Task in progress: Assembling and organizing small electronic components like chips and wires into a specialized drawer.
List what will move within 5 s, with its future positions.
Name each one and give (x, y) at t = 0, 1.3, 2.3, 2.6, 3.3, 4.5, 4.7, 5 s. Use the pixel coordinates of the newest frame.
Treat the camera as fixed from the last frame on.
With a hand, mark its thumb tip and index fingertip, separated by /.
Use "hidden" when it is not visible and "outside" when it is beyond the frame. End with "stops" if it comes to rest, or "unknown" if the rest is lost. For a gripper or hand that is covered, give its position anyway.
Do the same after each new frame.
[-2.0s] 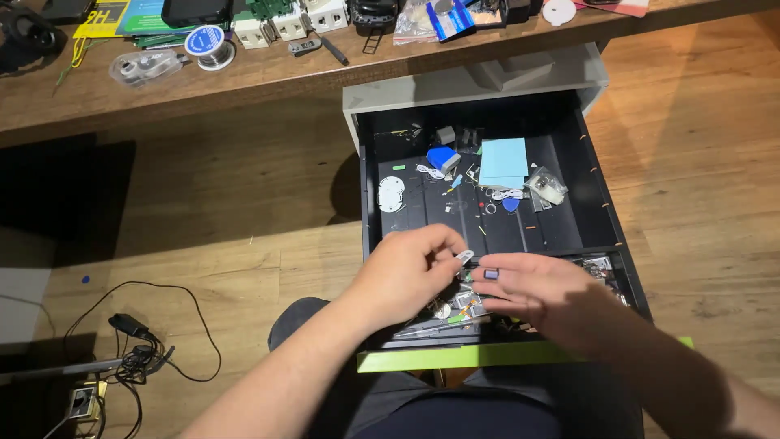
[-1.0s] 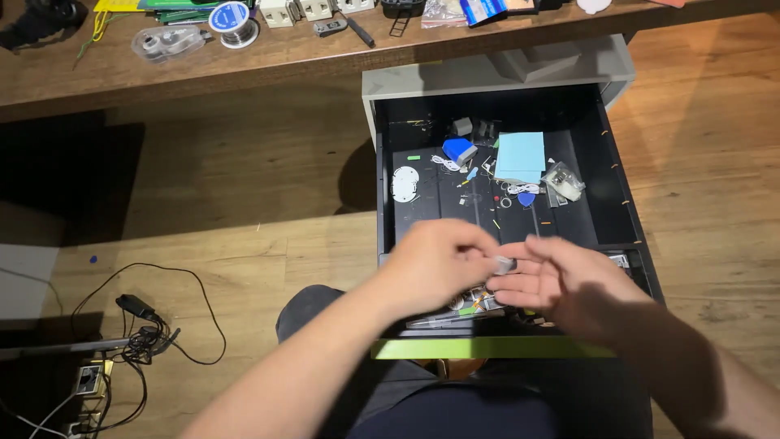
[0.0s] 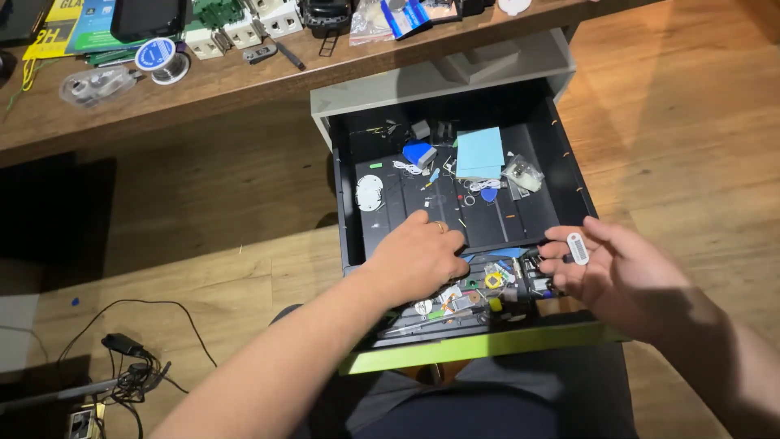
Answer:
small white oval plastic piece: (578, 249) (568, 235) hidden hidden hidden hidden hidden hidden
small green and white circuit board: hidden (572, 247) (575, 261) (580, 266) (579, 270) hidden hidden hidden
blue plastic pry tool: (500, 254) (500, 254) (561, 232) (583, 239) (594, 254) (603, 263) (604, 260) (596, 258)
left hand: (442, 268)/(451, 277) (463, 260)/(465, 261) (443, 255)/(439, 255) (412, 308)/(422, 303) (431, 314)/(430, 308) (416, 274)/(411, 280) (389, 309)/(388, 315) (391, 312)/(397, 307)
right hand: (586, 220)/(551, 236) (578, 220)/(548, 227) (563, 246)/(545, 231) (563, 252)/(574, 247) (568, 227)/(576, 261) (577, 237)/(557, 237) (578, 232)/(558, 233) (571, 233)/(552, 234)

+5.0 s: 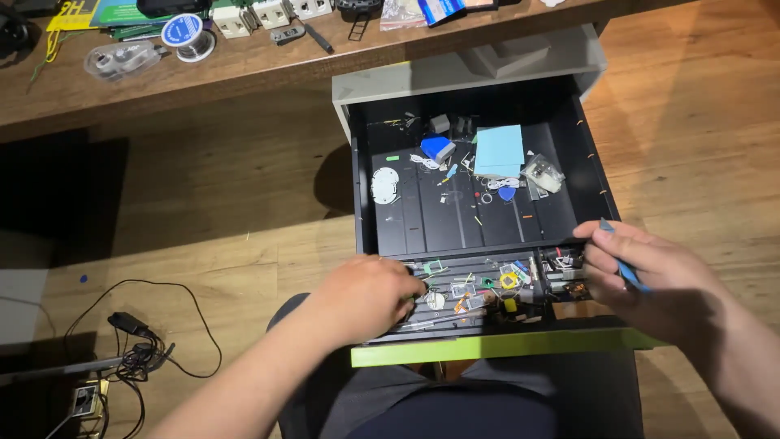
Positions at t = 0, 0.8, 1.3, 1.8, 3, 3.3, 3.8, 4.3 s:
left hand: (408, 304)/(413, 300) (421, 302)/(424, 298) (415, 307)/(416, 318) (447, 291)/(452, 298) (452, 288)/(449, 291) (449, 293)/(442, 289) (447, 286)/(447, 285) (452, 282)/(476, 275)

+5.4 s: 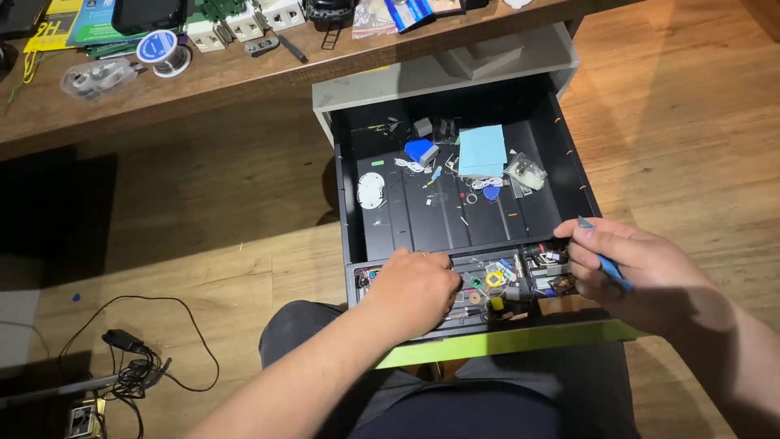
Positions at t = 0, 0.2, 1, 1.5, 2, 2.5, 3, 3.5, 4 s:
blue plastic pry tool: (606, 261) (612, 259) (631, 248) (628, 251) (630, 247) (647, 244) (643, 246) (639, 251) (620, 251)
small metal SIM tray: hidden hidden (447, 280) (456, 285) (489, 265) hidden hidden hidden hidden
left hand: (446, 296)/(443, 297) (448, 297)/(447, 304) (457, 292)/(460, 292) (445, 287)/(448, 284) (487, 273)/(494, 250) (548, 253)/(559, 247) (518, 267)/(537, 272) (522, 278)/(544, 266) (345, 289)/(364, 281)
right hand: (578, 232)/(559, 236) (583, 230)/(564, 232) (604, 217)/(583, 218) (601, 218)/(580, 220) (603, 216)/(585, 216) (619, 212)/(599, 219) (615, 212)/(597, 221) (610, 219)/(591, 224) (598, 228)/(591, 234)

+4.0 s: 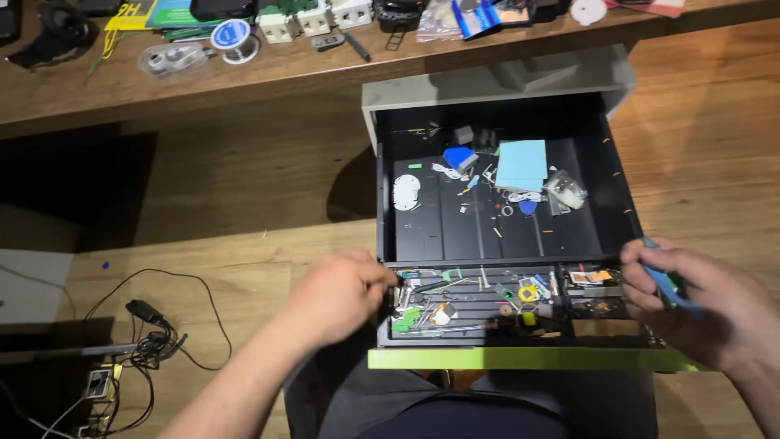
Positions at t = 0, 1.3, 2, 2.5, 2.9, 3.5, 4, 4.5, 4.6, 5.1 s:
blue plastic pry tool: (663, 279) (668, 288) (685, 291) (655, 295) (649, 298) (682, 288) (684, 292) (665, 298) (664, 299) (694, 288)
coiled white cable: (524, 196) (524, 196) (524, 196) (516, 212) (508, 228) (489, 265) (453, 303) stops
clear bag of white parts: (565, 190) (565, 190) (565, 190) (565, 190) (565, 190) (565, 190) (565, 190) (575, 192) (572, 195) (583, 227)
left hand: (377, 285)/(395, 280) (405, 286)/(406, 295) (452, 268)/(471, 264) (520, 194)/(528, 195) (507, 195)/(507, 195) (456, 284)/(453, 285) (510, 235)/(511, 232) (556, 200)/(574, 185) (553, 200)/(567, 190) (563, 242)/(579, 231)
right hand: (641, 254)/(633, 259) (640, 260)/(614, 251) (658, 266)/(633, 256) (633, 277)/(609, 270) (633, 275)/(607, 268) (667, 262)/(638, 249) (662, 295)/(667, 314) (642, 297)/(622, 273) (649, 275)/(620, 262) (692, 261)/(660, 248)

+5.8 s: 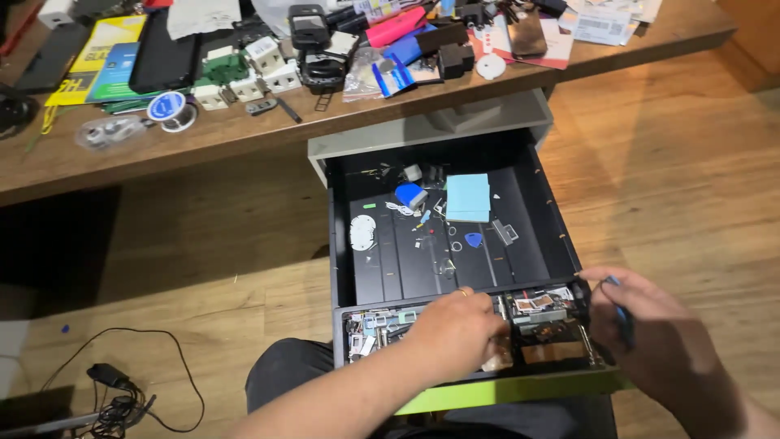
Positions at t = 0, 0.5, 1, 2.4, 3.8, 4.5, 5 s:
blue plastic pry tool: (620, 313) (615, 322) (614, 324) (608, 317) (600, 332) (603, 329) (605, 325)
blue and grey plastic scraper: (411, 195) (411, 195) (425, 191) (379, 292) (372, 297) stops
small white cube adapter: (412, 173) (412, 173) (416, 172) (415, 261) (498, 166) (503, 161) (503, 161)
left hand: (490, 346)/(495, 339) (435, 251)/(445, 242) (431, 192)/(423, 190) (399, 268)/(417, 257) (479, 179)/(493, 164) (369, 234)/(385, 226) (367, 247)/(374, 219)
right hand: (599, 300)/(584, 297) (594, 301)/(610, 345) (601, 322)/(591, 330) (594, 295)/(567, 283) (586, 308)/(561, 302) (587, 299)/(567, 296) (596, 298)/(566, 297)

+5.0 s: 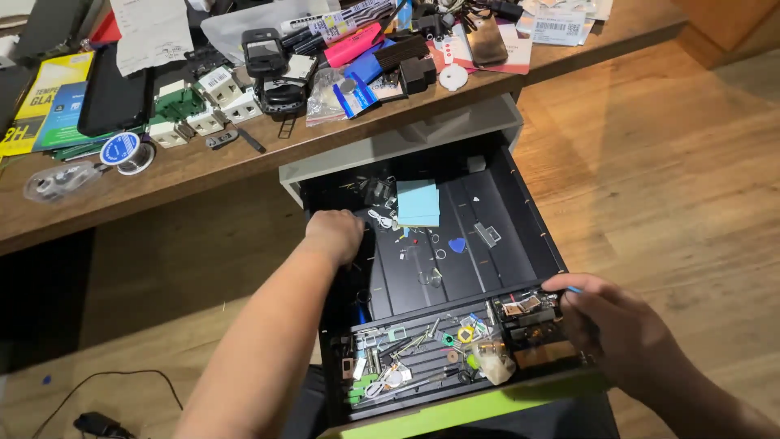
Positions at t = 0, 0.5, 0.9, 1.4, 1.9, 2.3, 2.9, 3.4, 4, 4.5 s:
white round disc: hidden (363, 213) (350, 207) (334, 201) stops
light blue sticky note pad: (418, 204) (418, 204) (418, 204) (418, 204) (424, 199) (384, 193) (346, 215) (368, 222) (355, 220) (350, 230)
left hand: (349, 262)/(353, 233) (351, 215)/(370, 198) (338, 207)/(344, 198) (418, 197)/(393, 202) (418, 217)/(409, 205) (376, 206)/(371, 195) (339, 223)/(336, 188) (354, 236)/(361, 207) (351, 232)/(347, 229) (424, 251)/(427, 246)
right hand: (575, 294)/(547, 295) (569, 295)/(539, 300) (567, 296)/(545, 295) (564, 303)/(544, 298) (565, 301)/(546, 295) (563, 297)/(543, 297) (569, 295)/(540, 297) (568, 316)/(542, 294) (562, 311)/(539, 288) (564, 309)/(542, 290)

